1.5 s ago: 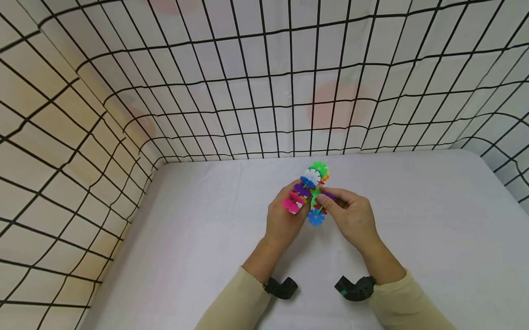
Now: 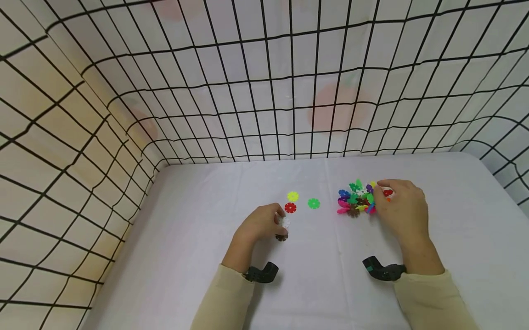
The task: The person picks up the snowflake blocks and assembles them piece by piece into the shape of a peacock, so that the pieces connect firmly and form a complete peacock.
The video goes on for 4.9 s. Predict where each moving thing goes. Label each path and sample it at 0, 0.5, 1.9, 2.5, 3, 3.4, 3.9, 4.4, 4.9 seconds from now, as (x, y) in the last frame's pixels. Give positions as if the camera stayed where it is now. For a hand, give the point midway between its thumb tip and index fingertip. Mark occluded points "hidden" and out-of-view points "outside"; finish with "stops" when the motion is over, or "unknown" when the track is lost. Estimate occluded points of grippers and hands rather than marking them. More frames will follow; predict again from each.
white snowflake block: (284, 221) (286, 227) (298, 217) (308, 203) (309, 204) (311, 207) (316, 205) (315, 205) (311, 209)
brown snowflake block: (281, 237) (289, 234) (306, 216) (315, 209) (316, 211) (318, 211) (321, 212) (318, 214) (312, 216)
red snowflake block: (290, 208) (290, 208) hidden (289, 207) (297, 204) (300, 202) (305, 203) (304, 206) (301, 210)
left hand: (289, 225) (289, 222) (302, 210) (294, 207) (307, 209) (309, 204) (308, 204) (308, 208) (300, 203)
right hand: (376, 186) (292, 235) (308, 219) (317, 210) (314, 210) (321, 204) (323, 201) (322, 203) (318, 204)

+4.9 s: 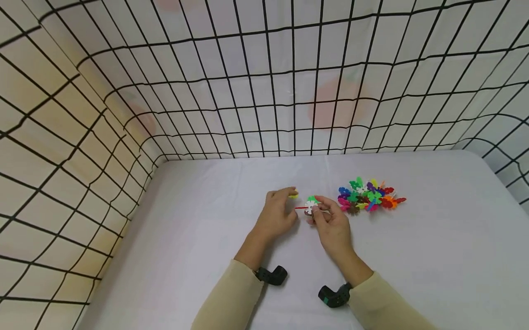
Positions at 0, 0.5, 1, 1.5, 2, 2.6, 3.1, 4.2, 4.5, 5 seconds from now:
white snowflake block: (311, 207) (314, 208) (308, 211) (308, 211) (309, 207) (312, 209) (309, 213) (308, 208) (308, 209) (294, 202)
brown snowflake block: (312, 214) hidden hidden hidden hidden hidden hidden hidden hidden (303, 210)
red snowflake block: (301, 208) (306, 212) (301, 217) (302, 219) (303, 214) (304, 216) (301, 219) hidden hidden hidden
yellow snowflake block: (293, 195) (293, 201) (298, 199) (302, 203) (305, 198) (305, 200) (305, 201) (308, 199) (307, 200) (294, 194)
left hand: (300, 201) (293, 201) (299, 200) (304, 199) (313, 202) (310, 200) (310, 200) (315, 205) (315, 206) (303, 199)

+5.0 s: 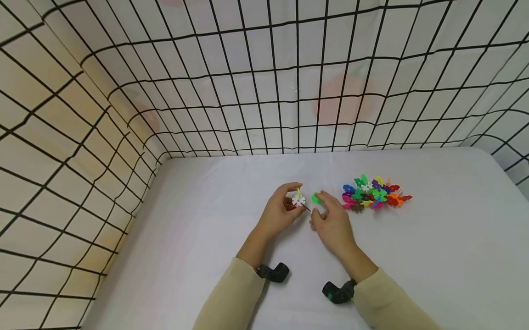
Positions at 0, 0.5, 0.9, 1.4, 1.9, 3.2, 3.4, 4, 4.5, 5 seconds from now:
multicolored snowflake block assembly: (374, 193) (374, 193) (374, 193) (374, 193) (374, 193) (366, 193) (366, 193) (346, 197) (328, 206) (326, 203)
white snowflake block: (298, 200) (297, 201) (299, 206) (303, 211) (301, 211) (298, 205) (298, 205) (298, 206) (294, 206) (292, 203)
brown snowflake block: (307, 208) (303, 209) (304, 214) (300, 222) (298, 223) hidden hidden hidden (299, 217) (296, 213)
yellow snowflake block: (298, 192) (295, 193) (299, 197) (300, 202) (301, 203) (299, 197) (299, 197) (299, 197) (298, 198) (294, 195)
green snowflake block: (317, 198) (318, 202) (315, 201) (310, 200) (309, 203) (309, 196) (309, 196) (307, 196) (305, 197) (301, 194)
left hand: (307, 196) (303, 194) (304, 195) (301, 198) (302, 199) (300, 192) (300, 192) (300, 191) (297, 192) (292, 189)
right hand: (317, 201) (317, 203) (318, 199) (318, 201) (313, 203) (369, 180) (374, 186) (357, 183) (335, 197) (335, 196)

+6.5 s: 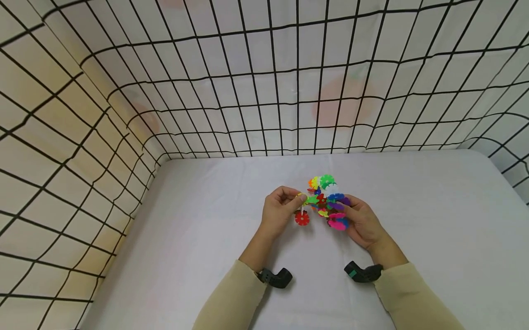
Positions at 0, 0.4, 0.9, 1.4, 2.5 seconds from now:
multicolored snowflake block assembly: (327, 202) (327, 203) (323, 207) (320, 226) (314, 199)
red snowflake block: (302, 218) (301, 219) (295, 217) (292, 223) hidden
green snowflake block: (312, 200) (311, 201) (306, 201) (308, 212) hidden

